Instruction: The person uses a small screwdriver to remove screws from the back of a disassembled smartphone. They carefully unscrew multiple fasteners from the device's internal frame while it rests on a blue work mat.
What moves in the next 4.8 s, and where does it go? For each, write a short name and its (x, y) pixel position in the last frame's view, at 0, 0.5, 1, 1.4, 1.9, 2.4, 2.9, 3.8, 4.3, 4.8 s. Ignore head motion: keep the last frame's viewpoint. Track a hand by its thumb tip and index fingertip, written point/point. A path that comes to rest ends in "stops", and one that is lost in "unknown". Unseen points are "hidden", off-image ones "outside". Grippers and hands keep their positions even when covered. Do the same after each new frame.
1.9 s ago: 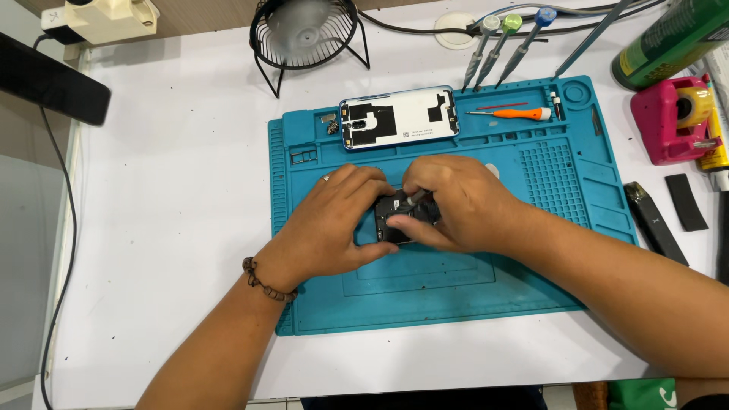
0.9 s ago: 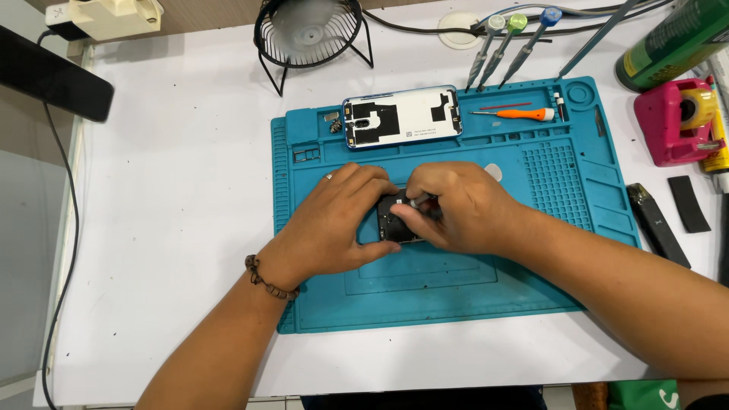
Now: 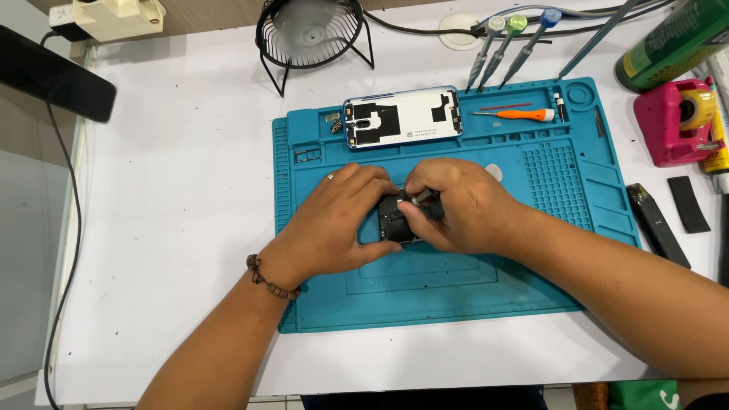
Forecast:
small gray metal precision screwdriver: (418, 199) (419, 199) (417, 202) (418, 199) (418, 197) (419, 195) (432, 173) (435, 193) (436, 200) (432, 223)
left hand: (394, 246)/(396, 195) (394, 247)/(396, 194) (394, 247)/(396, 194) (394, 246)/(396, 193) (395, 246)/(396, 196) (395, 246)/(395, 194) (393, 212)/(392, 208) (389, 202)/(385, 193) (394, 246)/(403, 189) (394, 245)/(403, 191)
right hand: (402, 200)/(410, 185) (402, 204)/(414, 185) (407, 205)/(404, 186) (402, 202)/(414, 184) (395, 212)/(412, 182) (404, 197)/(410, 176) (418, 176)/(438, 151) (420, 193)/(434, 173) (417, 197)/(423, 181) (407, 215)/(422, 216)

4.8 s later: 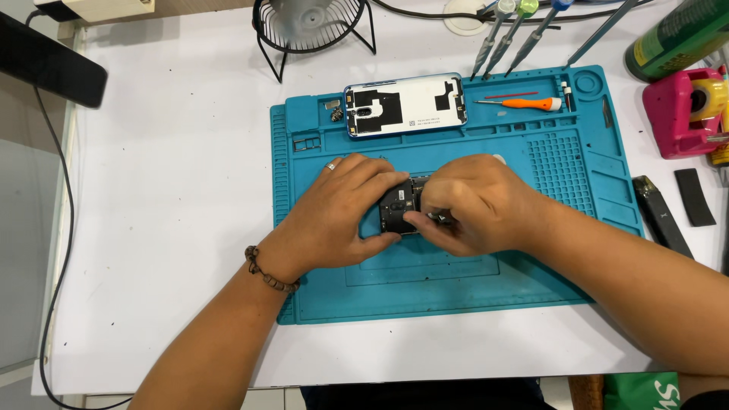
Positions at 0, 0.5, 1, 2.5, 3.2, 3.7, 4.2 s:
right hand: (410, 206)/(426, 208) (418, 217)/(416, 207) (413, 214)/(427, 216) (414, 212)/(431, 208) (417, 213)/(434, 207) (411, 232)/(431, 208) (417, 214)/(423, 209)

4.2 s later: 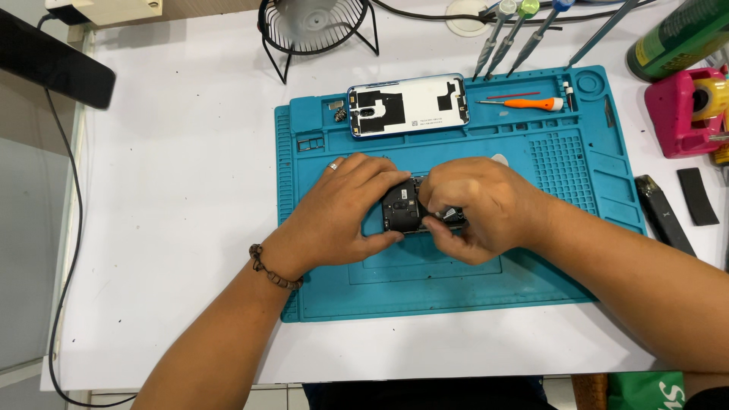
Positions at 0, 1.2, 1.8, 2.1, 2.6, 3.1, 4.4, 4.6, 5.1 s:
small gray metal precision screwdriver: (439, 214) (438, 204) (438, 202) (438, 203) (439, 200) (443, 196) (431, 177) (430, 188) (421, 201)
left hand: (398, 238)/(406, 180) (398, 238)/(406, 181) (398, 239)/(407, 181) (398, 237)/(405, 182) (398, 238)/(405, 182) (400, 237)/(405, 184) (373, 171)/(374, 173) (389, 229)/(403, 170) (386, 240)/(405, 179)
right hand: (419, 213)/(425, 208) (416, 207)/(428, 193) (420, 201)/(431, 191) (422, 205)/(426, 192) (422, 201)/(430, 190) (425, 197)/(433, 184) (417, 172)/(437, 159) (418, 182)/(434, 167) (408, 201)/(419, 187)

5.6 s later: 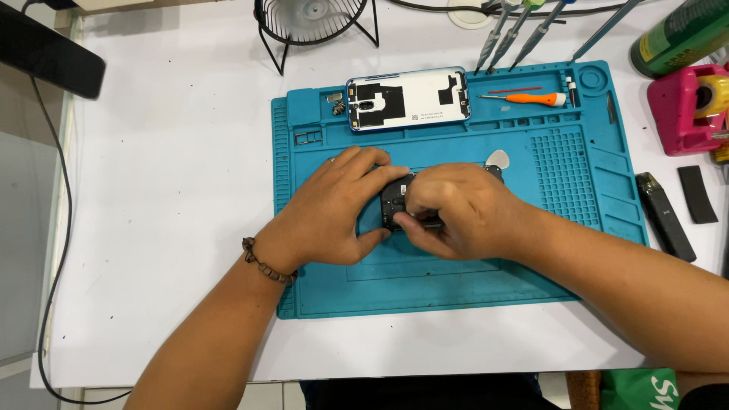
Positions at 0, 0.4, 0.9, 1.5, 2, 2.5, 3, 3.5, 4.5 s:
right hand: (398, 211)/(409, 206) (398, 212)/(393, 208) (405, 216)/(383, 212) (401, 209)/(405, 201) (396, 218)/(408, 200) (403, 214)/(401, 212) (399, 213)/(406, 207) (395, 219)/(407, 201) (398, 215)/(404, 207)

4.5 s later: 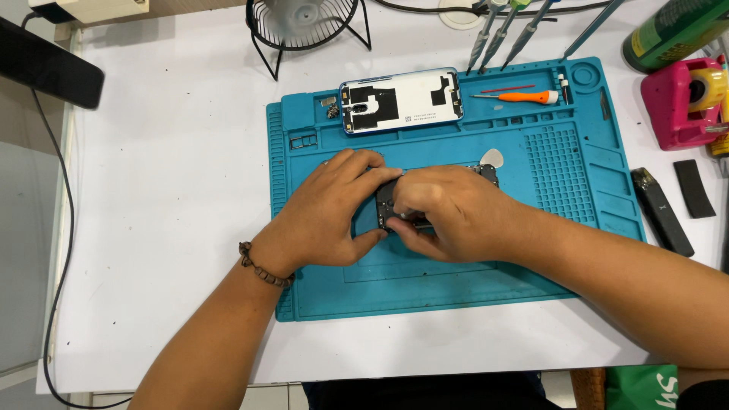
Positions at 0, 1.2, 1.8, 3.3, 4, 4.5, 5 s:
small gray metal precision screwdriver: (406, 214) (405, 209) (406, 208) (413, 197) (440, 137) (421, 164) (434, 151)
left hand: (383, 234)/(399, 177) (384, 235)/(398, 179) (383, 236)/(396, 179) (383, 237)/(397, 179) (371, 154)/(370, 160) (378, 174)/(383, 158) (393, 233)/(403, 154)
right hand: (391, 216)/(396, 208) (387, 224)/(388, 198) (394, 212)/(395, 196) (404, 200)/(406, 178) (427, 136)/(457, 111) (413, 169)/(427, 143) (423, 155)/(440, 128)

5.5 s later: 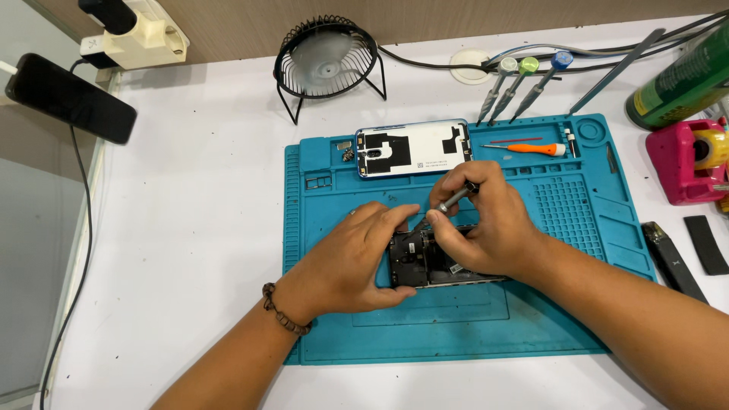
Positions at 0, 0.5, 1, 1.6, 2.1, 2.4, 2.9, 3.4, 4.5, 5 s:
small gray metal precision screwdriver: (444, 206) (430, 209) (429, 206) (421, 215) (420, 218) (417, 219) (417, 217) (422, 220) stops
left hand: (407, 289)/(416, 208) (412, 298)/(413, 199) (406, 297)/(409, 204) (407, 298)/(405, 209) (407, 296)/(400, 226) (408, 298)/(402, 224) (410, 296)/(397, 232) stops
right hand: (432, 210)/(449, 186) (423, 211)/(435, 192) (420, 209)/(435, 188) (408, 214)/(422, 201) (409, 217)/(421, 207) (401, 215)/(415, 204) (410, 227)/(410, 201) (408, 222)/(419, 208) (411, 222)/(419, 201) (408, 222)/(424, 212)

